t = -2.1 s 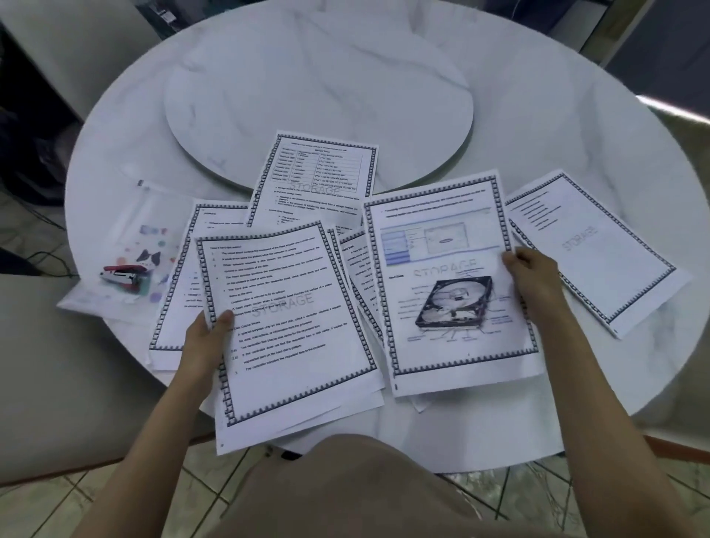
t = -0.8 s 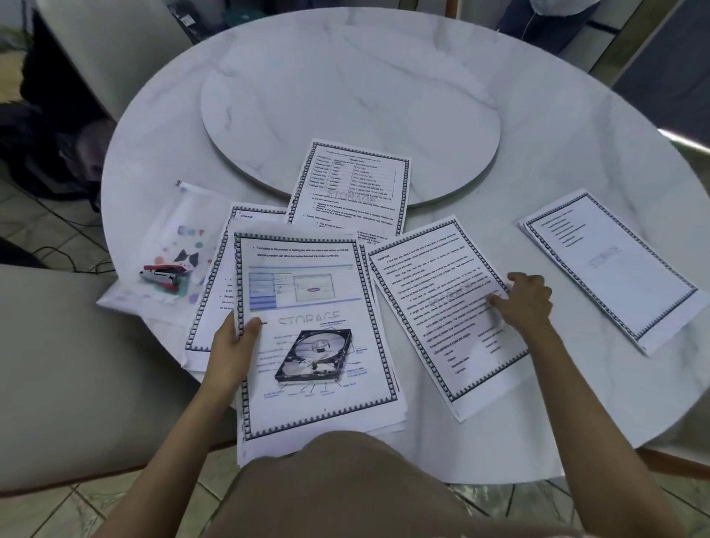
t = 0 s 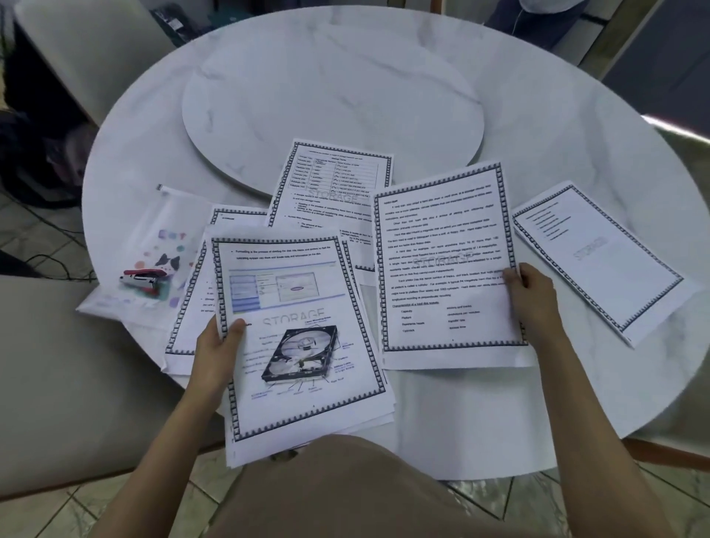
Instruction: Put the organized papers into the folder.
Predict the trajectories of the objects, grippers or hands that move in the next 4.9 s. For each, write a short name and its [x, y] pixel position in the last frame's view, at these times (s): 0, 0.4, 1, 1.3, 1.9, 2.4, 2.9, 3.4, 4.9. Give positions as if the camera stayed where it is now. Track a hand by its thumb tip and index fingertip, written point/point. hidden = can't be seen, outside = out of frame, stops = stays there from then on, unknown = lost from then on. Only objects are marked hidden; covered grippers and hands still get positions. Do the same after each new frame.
stack of printed papers: [300, 342] [300, 338] [298, 340] [289, 344] [309, 336] [208, 332] [198, 350] [196, 353] [233, 375]
sheet with hard drive picture: [297, 335] [297, 333] [292, 332] [262, 333] hidden hidden hidden hidden hidden
sheet with paragraphs and two-column list: [449, 266] [453, 250] [413, 269] [356, 294] [306, 321] [209, 326] [201, 344] [201, 347] [140, 353]
sheet with printed table: [331, 202] [331, 202] [331, 202] [331, 202] [331, 202] [331, 202] [331, 202] [317, 211] [225, 330]
left hand: [238, 317]/[239, 306] [237, 316]/[238, 305] [240, 311]/[239, 300] [241, 309]/[241, 298] [243, 307]/[245, 296] [139, 322]/[147, 313] [129, 339]/[131, 329] [124, 347]/[128, 338] [142, 361]/[156, 355]
right hand: [507, 269]/[507, 288] [515, 260]/[508, 272] [469, 274]/[461, 284] [413, 291]/[410, 307] [372, 304]/[365, 310] [395, 293]/[387, 295] [381, 277]/[376, 278] [374, 242]/[382, 238] [308, 318]/[306, 328]

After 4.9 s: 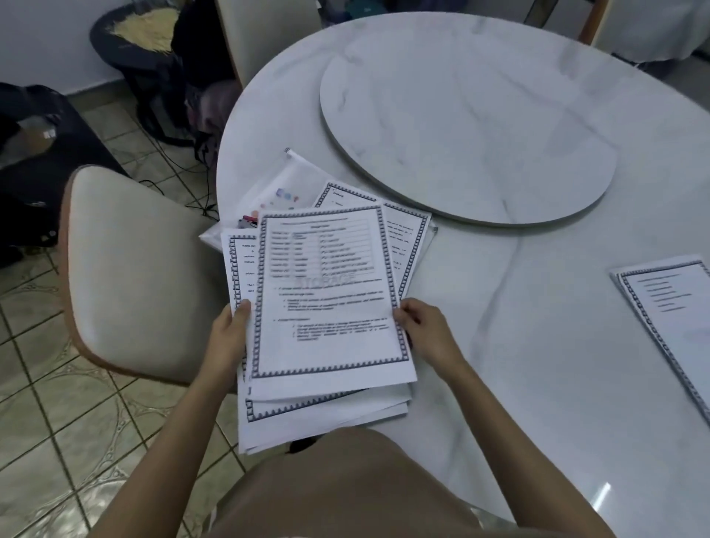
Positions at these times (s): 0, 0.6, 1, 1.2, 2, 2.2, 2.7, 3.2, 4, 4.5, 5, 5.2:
stack of printed papers: [314, 338] [297, 333] [300, 332] [301, 332] [306, 335] [305, 335] [311, 345] [316, 342] [379, 296] [555, 209] [522, 276] [547, 257]
sheet with printed table: [327, 295] [293, 312] [289, 316] [291, 326] [300, 327] [300, 328] [268, 339] [237, 301] hidden hidden hidden hidden
sheet with bulleted text: [394, 233] [394, 233] [344, 255] [337, 251] [444, 203] [443, 199] [355, 268] [324, 305] [396, 297] [610, 215] [556, 281] [580, 262]
left hand: [247, 299]/[257, 297] [237, 315]/[240, 304] [233, 324]/[240, 308] [236, 333]/[241, 312] [242, 325]/[249, 308] [243, 323]/[250, 308] [246, 313]/[253, 304] [246, 307]/[252, 299] [347, 288]/[340, 267] [479, 221]/[472, 187] [456, 292]/[447, 272] [466, 284]/[458, 263]
right hand: [395, 310]/[390, 318] [408, 282]/[409, 287] [398, 274]/[405, 276] [399, 271]/[396, 273] [501, 216]/[492, 217] [506, 211]/[496, 210] [432, 264]/[424, 268] [396, 297]/[388, 304] [437, 278]/[425, 277] [637, 236]/[631, 230] [568, 312]/[573, 299] [592, 306]/[601, 295]

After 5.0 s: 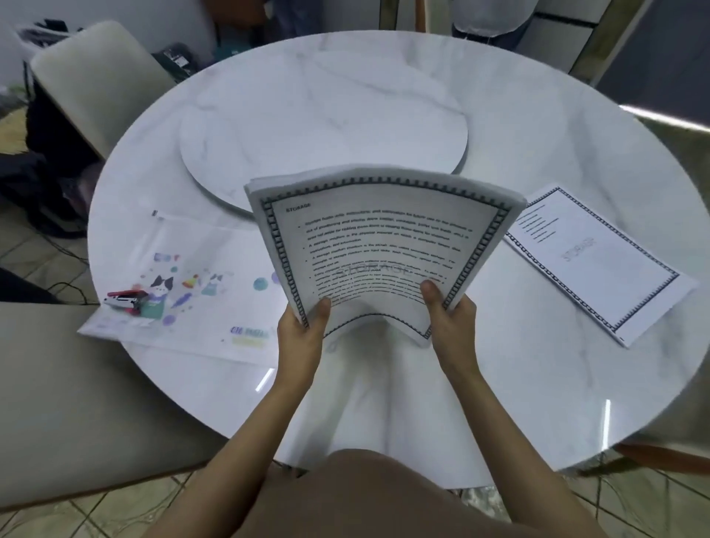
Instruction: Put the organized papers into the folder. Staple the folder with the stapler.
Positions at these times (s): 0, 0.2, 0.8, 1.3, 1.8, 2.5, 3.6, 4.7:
stack of printed papers: [379, 261] [388, 238] [390, 259] [393, 324] stops
sheet with bulleted text: [379, 261] [388, 238] [390, 259] [393, 324] stops
small red stapler: [125, 301] [125, 301] [125, 301] [125, 301] [125, 301] [125, 301] [274, 277] [496, 293]
left hand: [327, 297]/[318, 280] [328, 287]/[321, 269] [339, 306]/[342, 292] [330, 351]/[326, 345] [281, 364]/[290, 357] [168, 360]/[176, 352] [236, 336]/[242, 330] [340, 296]/[333, 284]
right hand: [423, 280]/[422, 267] [433, 268]/[435, 256] [441, 287]/[438, 279] [446, 332]/[445, 329] [411, 302]/[413, 291] [142, 295]/[144, 274] [282, 291]/[285, 273] [487, 294]/[490, 274]

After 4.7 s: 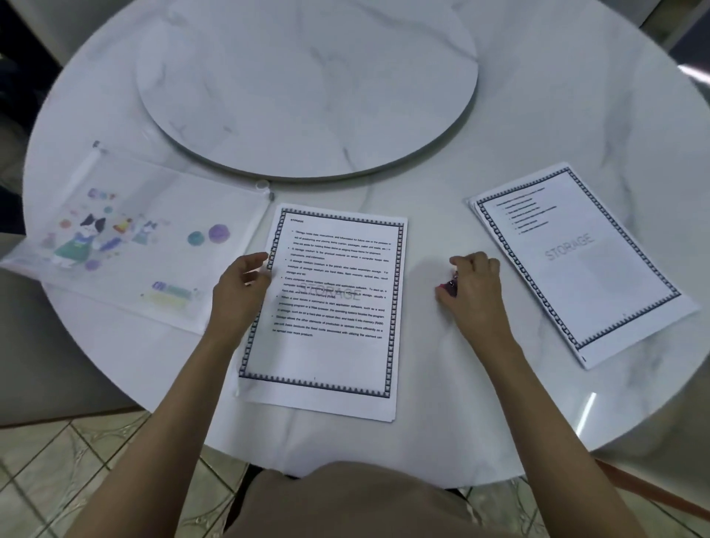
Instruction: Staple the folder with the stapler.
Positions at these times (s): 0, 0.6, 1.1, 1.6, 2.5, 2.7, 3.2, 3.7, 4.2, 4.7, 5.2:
stack of printed papers: [327, 305] [327, 307] [324, 309] [315, 321] [308, 336] [307, 338] [302, 340] [295, 341] stops
sheet with bulleted text: [327, 305] [327, 307] [324, 309] [315, 321] [308, 336] [307, 338] [302, 340] [295, 341] stops
small red stapler: [450, 286] [457, 292] [457, 292] [457, 292] [459, 282] [449, 279] [407, 270] [330, 255] [312, 239] [301, 239] [313, 227]
left hand: [268, 266]/[266, 251] [276, 267]/[269, 257] [264, 243]/[270, 240] [255, 234]/[255, 249] [253, 251]/[253, 267] [252, 252]/[255, 265] [251, 251]/[244, 271] [252, 251]/[257, 259] [252, 253]/[261, 259] [256, 255]/[260, 261] [261, 256]/[266, 263]
right hand: [443, 285]/[454, 263] [384, 277]/[400, 279] [392, 291]/[389, 302] [384, 299]/[384, 302] [444, 289]/[457, 281] [434, 286]/[445, 277] [399, 280]/[407, 259] [326, 272]/[332, 252] [303, 250]/[312, 227] [291, 250]/[306, 221] [305, 228]/[306, 202]

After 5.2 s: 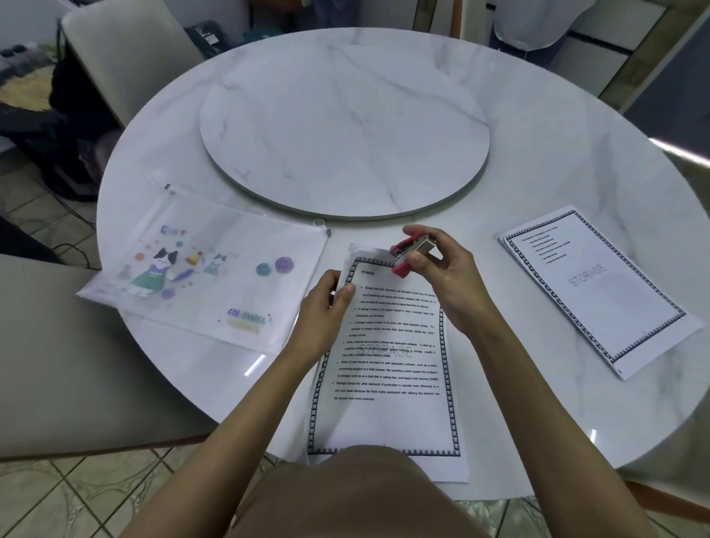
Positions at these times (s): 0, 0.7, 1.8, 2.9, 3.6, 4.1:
small red stapler: [412, 253] [392, 241] [394, 250] [396, 264] [382, 263] [381, 264]
left hand: [355, 279]/[356, 286] [362, 285]/[363, 294] [367, 286]/[367, 297] [370, 288]/[374, 299] [372, 282]/[376, 294] [373, 280]/[376, 289]
right hand: [404, 254]/[402, 234] [391, 238]/[380, 227] [386, 254]/[380, 233] [381, 298]/[383, 271] [369, 286]/[366, 260] [368, 284]/[364, 258]

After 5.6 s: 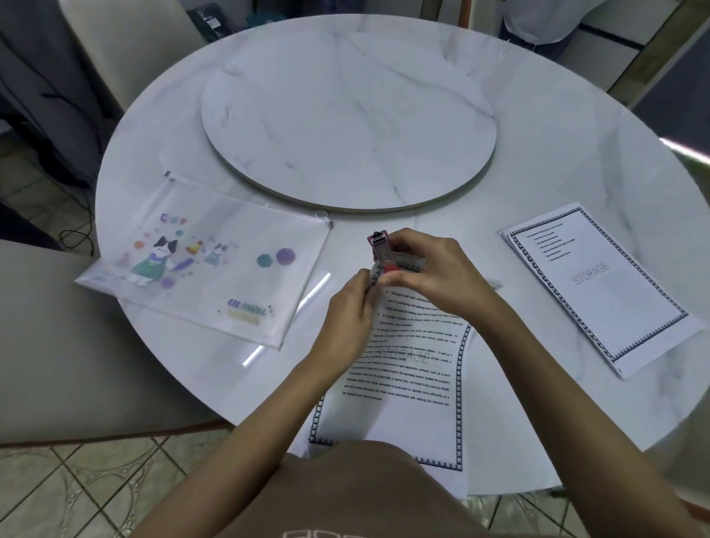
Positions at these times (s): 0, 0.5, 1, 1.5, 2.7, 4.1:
stack of printed papers: [397, 366] [396, 365] [397, 366] [397, 363] [401, 339] [401, 339]
sheet with bulleted text: [397, 366] [396, 365] [397, 366] [397, 363] [401, 339] [401, 339]
small red stapler: [382, 251] [383, 251] [391, 252] [428, 232] [433, 316] [433, 316]
paper set with short list on mostly blank page: [596, 283] [596, 283] [596, 283] [596, 283] [596, 283] [671, 281]
left hand: [381, 278]/[383, 296] [380, 275]/[381, 295] [385, 297]/[371, 315] [360, 302]/[363, 312] [368, 329]/[368, 293] [573, 287]/[551, 279]
right hand: [376, 281]/[373, 247] [377, 277]/[375, 249] [383, 274]/[383, 252] [407, 251]/[416, 225] [469, 322]/[482, 296] [634, 274]/[640, 269]

